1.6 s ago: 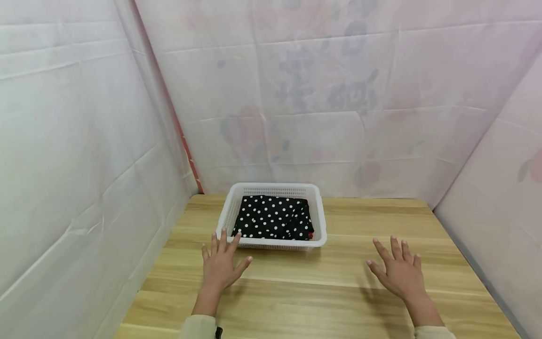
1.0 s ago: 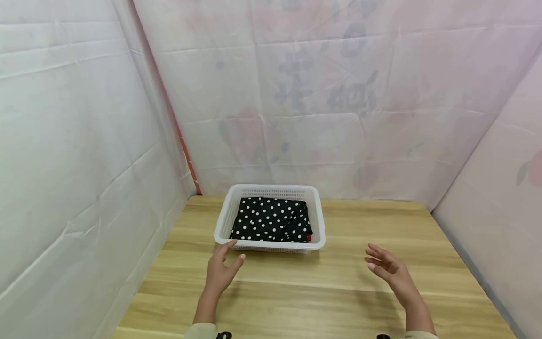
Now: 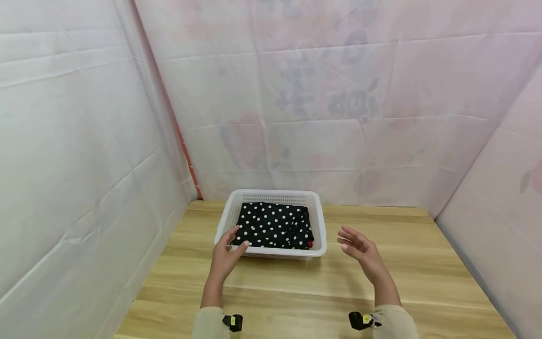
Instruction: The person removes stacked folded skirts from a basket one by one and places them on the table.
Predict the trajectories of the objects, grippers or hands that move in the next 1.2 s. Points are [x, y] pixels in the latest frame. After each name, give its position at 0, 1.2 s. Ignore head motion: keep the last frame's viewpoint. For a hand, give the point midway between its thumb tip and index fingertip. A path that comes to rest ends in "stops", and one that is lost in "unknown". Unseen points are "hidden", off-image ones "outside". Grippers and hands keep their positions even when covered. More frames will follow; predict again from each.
left hand: [247, 236] [245, 222]
right hand: [350, 239] [314, 216]

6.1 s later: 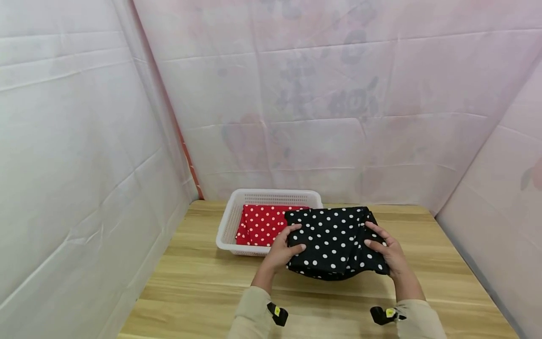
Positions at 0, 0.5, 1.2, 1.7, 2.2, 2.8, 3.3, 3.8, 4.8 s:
black polka-dot skirt: [334, 241] [351, 237] [370, 230] [371, 235] [368, 236] [371, 240] stops
left hand: [309, 237] [328, 236] [350, 232] [360, 243] [360, 245] [369, 244] [354, 246] [341, 243] [303, 235]
right hand: [373, 233] [396, 230] [419, 228] [409, 225] [404, 225] [410, 226] [400, 227] [388, 229] [352, 230]

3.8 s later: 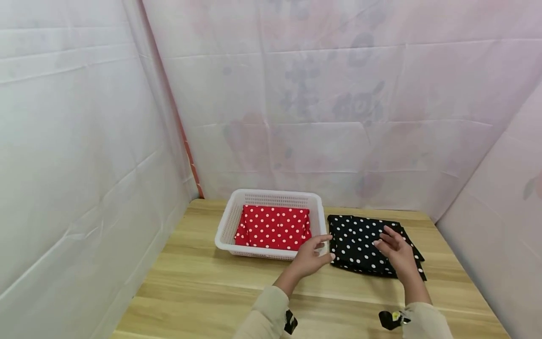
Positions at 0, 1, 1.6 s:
left hand: [341, 247] [302, 237] [282, 229]
right hand: [389, 234] [352, 234] [331, 222]

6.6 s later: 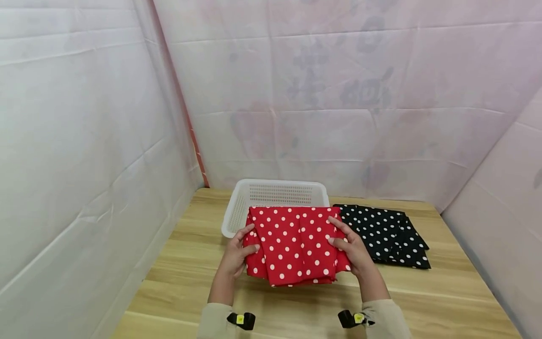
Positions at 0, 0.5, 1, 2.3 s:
red polka-dot skirt: [296, 244] [299, 264] [300, 274] [298, 275]
left hand: [262, 236] [265, 253] [267, 263] [261, 264]
right hand: [335, 230] [336, 253] [335, 263] [333, 266]

